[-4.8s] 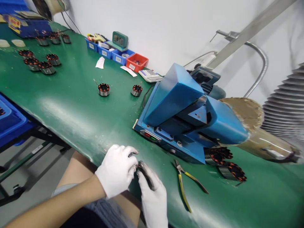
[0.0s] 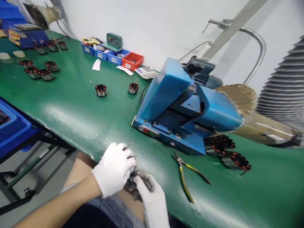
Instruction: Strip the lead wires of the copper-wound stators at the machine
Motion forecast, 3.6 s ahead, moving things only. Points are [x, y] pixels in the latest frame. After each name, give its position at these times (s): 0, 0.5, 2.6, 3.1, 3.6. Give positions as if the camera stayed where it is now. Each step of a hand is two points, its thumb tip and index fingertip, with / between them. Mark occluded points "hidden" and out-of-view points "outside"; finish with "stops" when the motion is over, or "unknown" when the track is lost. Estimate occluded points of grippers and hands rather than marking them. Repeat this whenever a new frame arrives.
right hand: [136, 174]/[135, 173] [138, 173]/[134, 165] [138, 173]/[136, 172] unknown

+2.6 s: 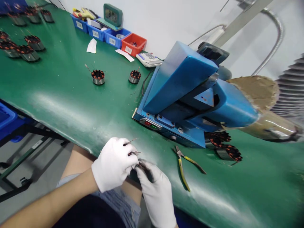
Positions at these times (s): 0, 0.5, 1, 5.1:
copper-wound stator: [128, 160] [128, 157] [128, 157] [131, 170]
yellow-handled cutting pliers: [182, 158] [182, 158] [182, 158] [143, 183]
left hand: [132, 163]/[132, 165] [132, 163]/[133, 164] [132, 164]/[133, 165] [134, 168]/[136, 170]

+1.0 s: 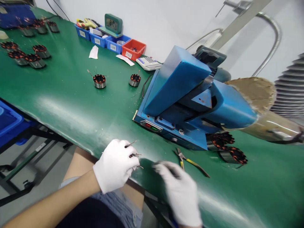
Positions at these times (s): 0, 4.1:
copper-wound stator: [128, 158] [131, 171]
yellow-handled cutting pliers: [183, 160] [144, 185]
right hand: [161, 165]/[158, 168] [138, 187]/[134, 181]

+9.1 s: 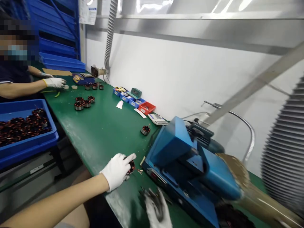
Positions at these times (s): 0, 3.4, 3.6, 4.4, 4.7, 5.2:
copper-wound stator: [129, 166] [133, 218] [123, 184] [132, 208] [131, 211] [132, 208]
left hand: [127, 177]/[128, 168] [138, 227]/[137, 221] [125, 199]/[126, 190] [137, 212]/[140, 198] [135, 205]/[134, 212] [133, 207]/[133, 213]

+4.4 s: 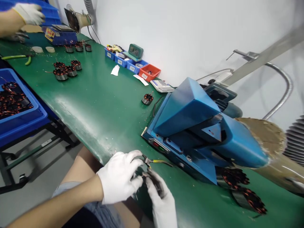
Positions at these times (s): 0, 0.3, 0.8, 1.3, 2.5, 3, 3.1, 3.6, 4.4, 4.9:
copper-wound stator: [134, 174] [134, 176] [134, 174] [132, 176] [132, 175] [132, 174] [132, 174] [132, 174] [129, 176] [126, 175]
left hand: [139, 179]/[142, 166] [136, 173]/[136, 178] [135, 174]/[136, 178] [133, 175]/[136, 181] [133, 177]/[136, 181] [134, 175]/[135, 179] [135, 176]/[135, 179] [135, 174]/[138, 180] [126, 179]/[141, 171] [128, 180]/[132, 174]
right hand: [149, 178]/[149, 172] [142, 182]/[142, 173] [143, 181]/[142, 171] [145, 182]/[145, 177] unknown

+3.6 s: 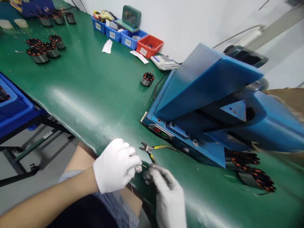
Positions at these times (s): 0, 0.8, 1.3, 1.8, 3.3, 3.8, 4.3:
copper-wound stator: [130, 164] [127, 166] [124, 165] [128, 164] [125, 167] [124, 166] [122, 158]
left hand: [133, 164]/[136, 169] [122, 171]/[139, 161] [125, 170]/[130, 164] [130, 166]/[130, 167] [125, 169]/[128, 171] [125, 170]/[129, 172] [127, 161]/[131, 162]
right hand: [153, 167]/[153, 172] [131, 175]/[126, 163] [137, 168]/[136, 176] [139, 174]/[139, 161] [136, 170]/[130, 182] [140, 175]/[131, 169] [163, 187]/[160, 194]

